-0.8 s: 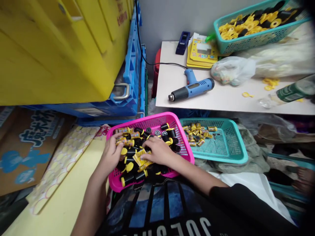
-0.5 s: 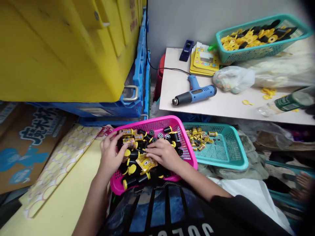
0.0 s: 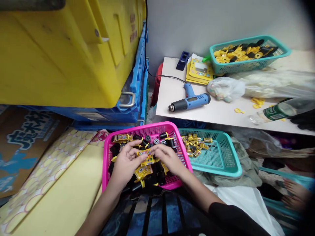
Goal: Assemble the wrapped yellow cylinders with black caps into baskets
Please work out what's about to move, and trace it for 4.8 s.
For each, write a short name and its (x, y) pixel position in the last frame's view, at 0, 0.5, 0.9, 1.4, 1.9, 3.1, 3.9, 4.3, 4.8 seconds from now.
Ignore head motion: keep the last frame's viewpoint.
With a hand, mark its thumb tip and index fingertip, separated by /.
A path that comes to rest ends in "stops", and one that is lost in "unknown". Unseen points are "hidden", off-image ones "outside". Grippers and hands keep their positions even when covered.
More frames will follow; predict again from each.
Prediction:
yellow printed wrapper sleeve: (147, 157) (153, 147) (148, 149) (139, 145) (136, 147) (143, 154) (117, 148) (110, 146) (113, 147)
black cylinder with yellow cap: hidden hidden hidden hidden (153, 139) (150, 152) (118, 147) (111, 146) (114, 146)
yellow printed wrapper sleeve: (143, 172) (143, 172) (143, 172) (143, 172) (143, 172) (143, 172) (140, 165) (148, 155) (148, 159)
left hand: (147, 154)/(141, 142) (152, 154)/(144, 146) (148, 153)/(141, 141) (137, 148)/(135, 145) (136, 148)/(134, 146) (151, 156)/(149, 147) (119, 150)/(119, 144) (117, 148)/(117, 143) (148, 161)/(145, 144)
right hand: (152, 153)/(149, 155) (152, 149)/(151, 147) (146, 151)/(154, 158) (162, 135)/(161, 135) (156, 144)/(152, 135) (154, 150)/(146, 147) (138, 166)/(144, 161) (151, 160)/(146, 161) (149, 157)/(146, 142)

